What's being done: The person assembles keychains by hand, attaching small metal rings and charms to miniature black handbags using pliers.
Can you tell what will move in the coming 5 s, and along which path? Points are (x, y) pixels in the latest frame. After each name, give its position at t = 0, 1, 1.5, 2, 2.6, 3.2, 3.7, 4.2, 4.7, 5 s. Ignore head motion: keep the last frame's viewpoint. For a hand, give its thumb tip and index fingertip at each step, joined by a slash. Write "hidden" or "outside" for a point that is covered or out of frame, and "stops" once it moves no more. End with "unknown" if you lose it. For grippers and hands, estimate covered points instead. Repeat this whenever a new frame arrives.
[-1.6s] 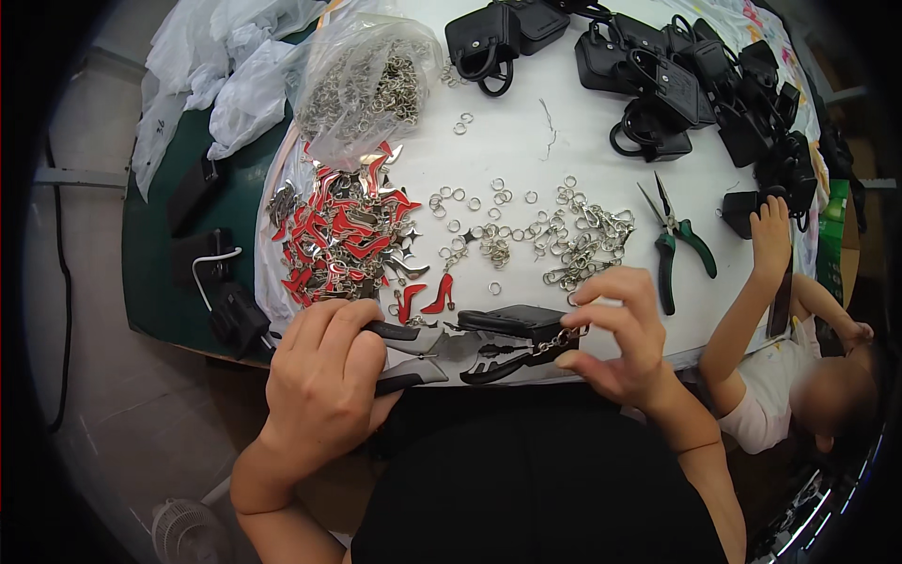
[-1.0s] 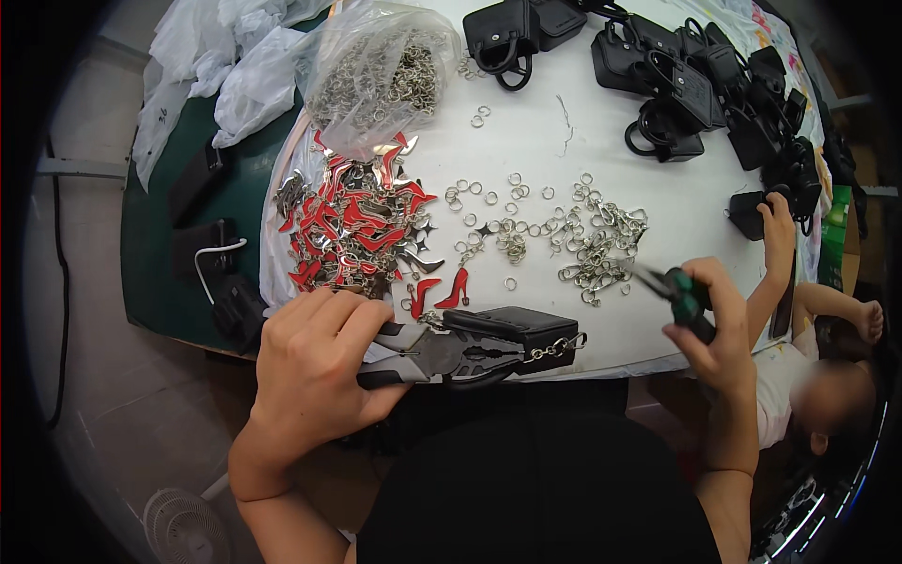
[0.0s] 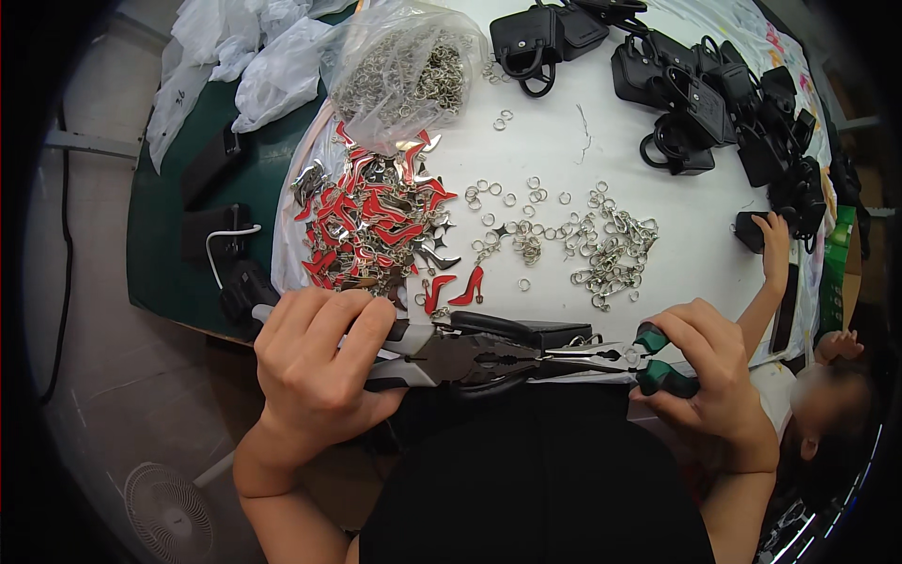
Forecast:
gray-handled combination pliers: (430, 355) (387, 365) stops
green-handled needle-nose pliers: (641, 358) (700, 263) stops
miniature black handbag: (527, 340) (517, 340) (521, 347) (521, 347) (521, 347) (521, 347) (521, 347) (514, 355) (519, 291) (517, 352)
red high-heel charm: (471, 286) (471, 286) (471, 286) (471, 281) (514, 316) (525, 297) (514, 334) hidden hidden hidden
small silver jump ring: (524, 285) (524, 285) (511, 283) (535, 270) (532, 313) (548, 265) (551, 302) (546, 328) (542, 346) (540, 341)
left hand: (381, 372)/(383, 310) (498, 365)/(512, 323) (460, 296)/(440, 263) (482, 268)/(471, 260) (501, 324)/(502, 307) (516, 319)/(517, 309) (514, 369)/(510, 340) (519, 406)/(506, 374) (492, 307)/(475, 288) (524, 327)/(517, 304)
right hand: (629, 393)/(653, 325) (689, 288)/(715, 257) (531, 295)/(523, 284) (543, 278)/(543, 267) (537, 321)/(527, 306) (554, 275)/(549, 263) (564, 308)/(555, 298) (535, 344)/(541, 332) (551, 346)/(552, 336) (545, 347)/(555, 334)

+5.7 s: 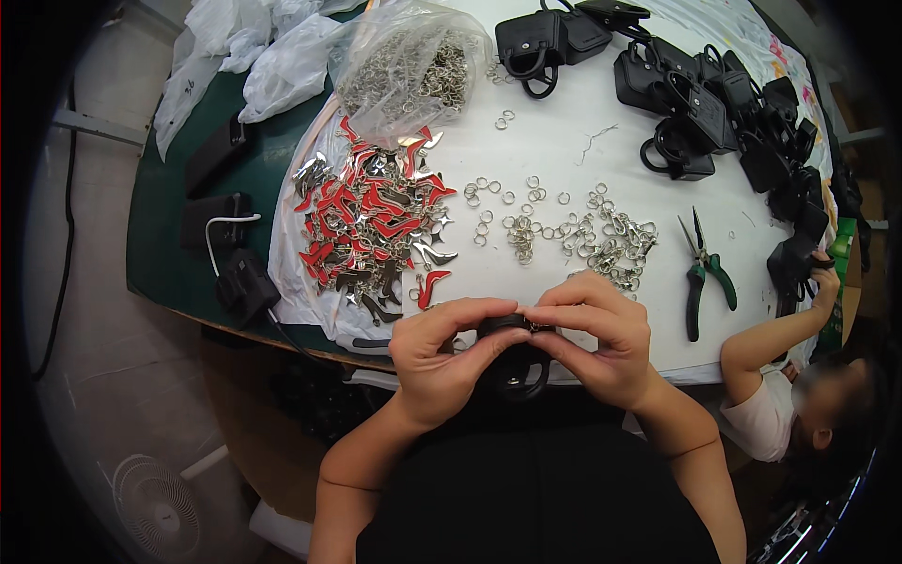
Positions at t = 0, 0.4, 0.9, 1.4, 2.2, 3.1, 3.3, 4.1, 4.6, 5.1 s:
gray-handled combination pliers: (378, 360) (378, 360) (378, 360) (378, 360) (446, 366) (462, 389) (463, 396) (438, 360) (425, 367) (419, 369)
green-handled needle-nose pliers: (705, 265) (705, 265) (705, 265) (705, 265) (705, 265) (705, 265) (705, 265) (705, 267) (633, 384) (633, 378)
miniature black handbag: (513, 352) (528, 358) (532, 356) (521, 304) (548, 318) (540, 348) (546, 348) (528, 318) (519, 326) (513, 327)
small silver jump ring: (531, 326) (533, 327) (539, 336) (547, 346) hidden hidden hidden hidden hidden hidden
left hand: (515, 334)/(506, 302) (523, 344)/(519, 309) (532, 344)/(528, 314) (516, 348)/(531, 334) (430, 389)/(415, 371) (422, 416)/(398, 389) (417, 418)/(397, 390) (401, 379)/(384, 347) (391, 376)/(396, 330) (384, 379)/(388, 333)
right hand: (534, 336)/(530, 314) (532, 336)/(539, 317) (543, 331)/(541, 314) (548, 360)/(557, 343) (583, 367)/(590, 351) (581, 403)/(581, 388) (580, 412)/(580, 395) (690, 301)/(729, 265) (639, 406)/(662, 338) (643, 399)/(665, 332)

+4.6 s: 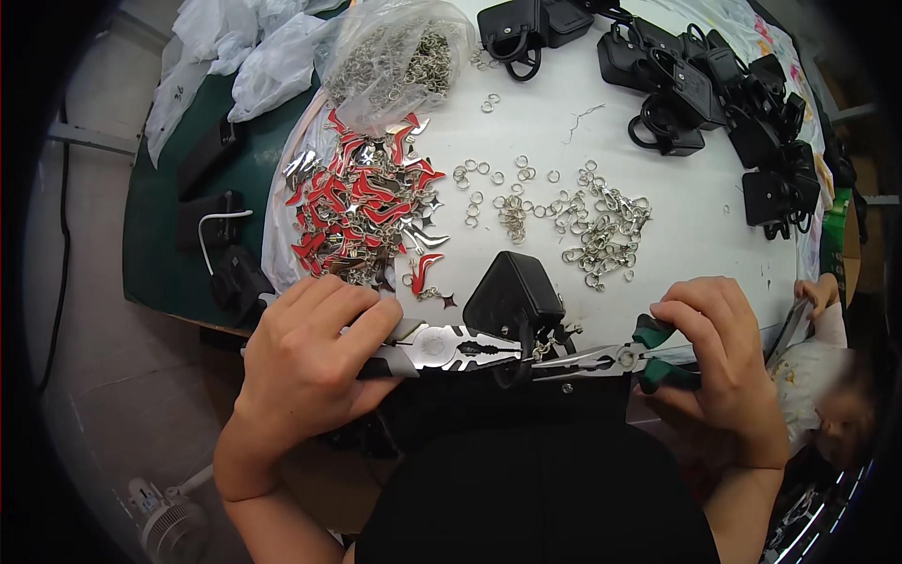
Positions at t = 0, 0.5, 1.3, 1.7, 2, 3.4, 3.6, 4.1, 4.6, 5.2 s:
gray-handled combination pliers: (420, 350) (414, 352) (421, 347) (423, 352) (426, 358) (470, 333) stops
green-handled needle-nose pliers: (636, 358) (636, 352) (642, 344) (644, 338) (648, 336) (693, 252) (710, 240) stops
miniature black handbag: (514, 302) (510, 303) (506, 299) (495, 295) (494, 297) (566, 368) (570, 379) (269, 438) hidden hidden
miniature black handbag: (513, 28) (513, 28) (513, 28) (513, 28) (513, 28) (513, 28) (513, 28) (513, 28) (513, 28) (539, 71)
left hand: (387, 363)/(389, 313) (380, 366)/(380, 316) (374, 365)/(376, 300) (376, 375)/(371, 312) (389, 376)/(372, 314) (581, 468)/(564, 294) (573, 464)/(562, 312) (281, 477)/(265, 410) (417, 325)/(415, 256) (528, 35)/(506, 60)
right hand: (644, 383)/(662, 309) (648, 375)/(665, 302) (635, 380)/(655, 309) (645, 371)/(663, 301) (645, 368)/(657, 299) (659, 282)/(671, 222) (599, 364)/(569, 319) (615, 187)/(595, 176) (559, 143)/(558, 145) (619, 184)/(613, 177)

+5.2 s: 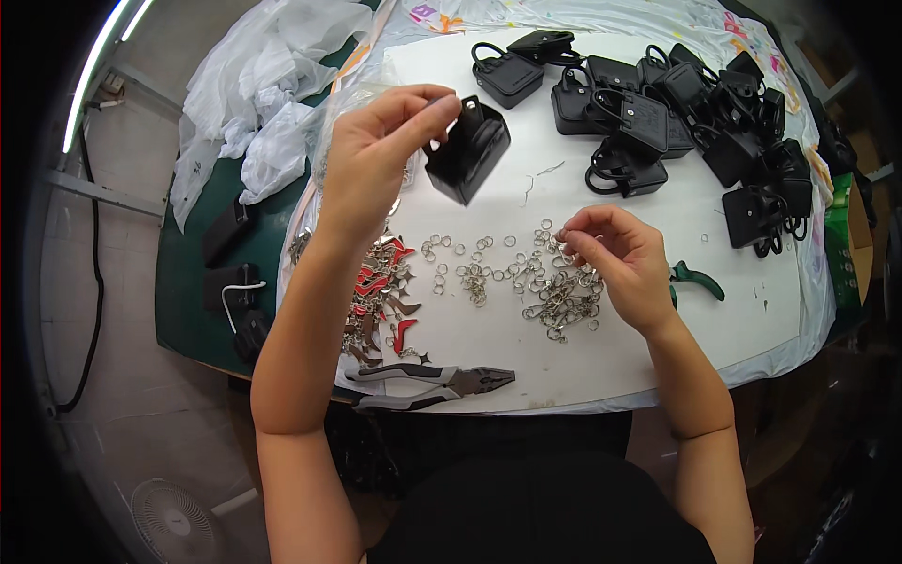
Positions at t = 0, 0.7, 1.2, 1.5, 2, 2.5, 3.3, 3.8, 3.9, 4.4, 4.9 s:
miniature black handbag: (468, 149) (455, 343) (455, 343) (455, 343) (455, 343) (455, 343) (455, 343) (455, 343) (455, 343) (467, 334) (466, 349)
silver swivel clasp with chain: hidden hidden hidden hidden (520, 265) (526, 284) (529, 279) (525, 290) (535, 283) hidden hidden
left hand: (448, 120)/(437, 146) (491, 275)/(484, 265) (520, 287)/(508, 264) (511, 283)/(497, 265) (514, 268)/(507, 255) (524, 282)/(519, 273) (512, 287)/(514, 284) (498, 298)/(520, 260) (468, 339)/(470, 257) (485, 362)/(447, 320) (516, 398)/(461, 322)
right hand: (567, 240)/(563, 233) (574, 258)/(566, 250) (569, 251)/(562, 244) (566, 248)/(559, 241) (561, 250)/(553, 246) (548, 283)/(544, 272) (542, 281)/(536, 273) (552, 283)/(553, 274) (557, 284)/(564, 274) (520, 377)/(521, 367) (503, 390)/(500, 380)

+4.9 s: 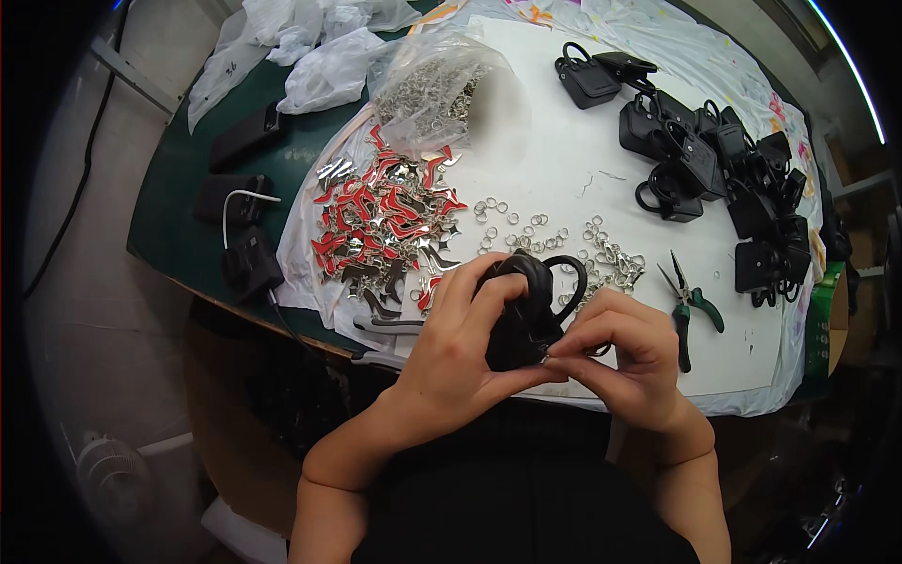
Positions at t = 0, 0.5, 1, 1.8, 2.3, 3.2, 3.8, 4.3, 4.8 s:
gray-handled combination pliers: (392, 343) (392, 343) (392, 343) (417, 358) (430, 354) (463, 371) (447, 331) (443, 347) (433, 357)
green-handled needle-nose pliers: (688, 302) (688, 302) (688, 302) (688, 302) (688, 302) (688, 302) (689, 303) (644, 375) (625, 383)
miniature black handbag: (519, 313) (504, 309) (553, 314) (562, 331) (546, 332) (547, 352) (532, 334) (531, 356) (531, 361)
silver swivel clasp with chain: hidden hidden hidden hidden hidden (596, 337) (550, 315) (551, 342) (552, 344)
left hand: (552, 375)/(519, 285) (534, 362)/(516, 289) (516, 386)/(512, 340) (396, 394)/(373, 384) (421, 423)/(437, 396) (379, 410)/(387, 372) (390, 352)/(395, 311) (400, 361)/(399, 312) (378, 366)/(392, 307)
right hand: (554, 361)/(559, 348) (542, 343)/(548, 331) (597, 296)/(605, 293) (580, 342)/(595, 338) (560, 350)/(573, 340) (546, 387)/(568, 377) (676, 338)/(713, 297) (642, 396)/(675, 332) (618, 417)/(644, 354)

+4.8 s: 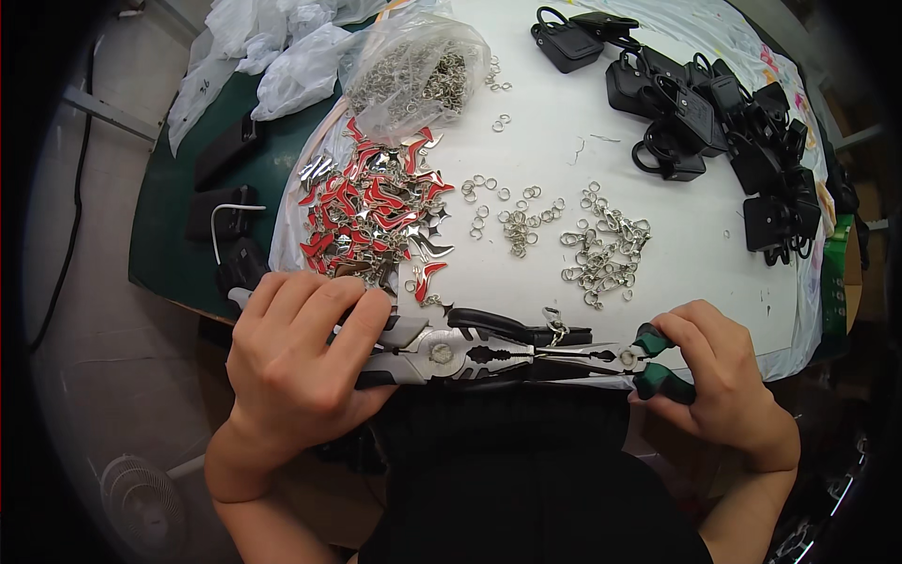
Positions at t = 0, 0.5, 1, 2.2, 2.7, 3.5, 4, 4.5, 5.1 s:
gray-handled combination pliers: (427, 351) (432, 351) (475, 355) stops
green-handled needle-nose pliers: (638, 360) (647, 348) (643, 341) (716, 254) stops
miniature black handbag: (533, 345) (533, 339) (519, 349) (537, 308) (537, 308) (537, 308) (537, 308) (537, 308) (529, 319)
black high-heel charm: hidden hidden hidden (437, 253) (421, 194) (445, 215) (431, 215) (436, 225) hidden
silver swivel clasp with chain: (555, 324) (565, 316) (559, 320) hidden hidden hidden hidden hidden (582, 333)
small silver jump ring: hidden hidden hidden (486, 196) (516, 216) (464, 246) (479, 228) (515, 220) (537, 215)
left hand: (377, 365)/(378, 303) (413, 377)/(391, 326) (526, 369)/(492, 289) (427, 263)/(434, 247) (422, 211)/(414, 193) (421, 204)/(415, 184) (389, 200)/(399, 177) (387, 234)/(403, 212) (461, 260)/(478, 260)
right hand: (635, 395)/(656, 326) (656, 376)/(669, 317) (647, 370)/(657, 305) (493, 202)/(497, 194) (528, 217)/(520, 206) (480, 249)/(476, 233) (490, 231)/(482, 216) (530, 219)/(519, 206) (545, 215)/(537, 220)

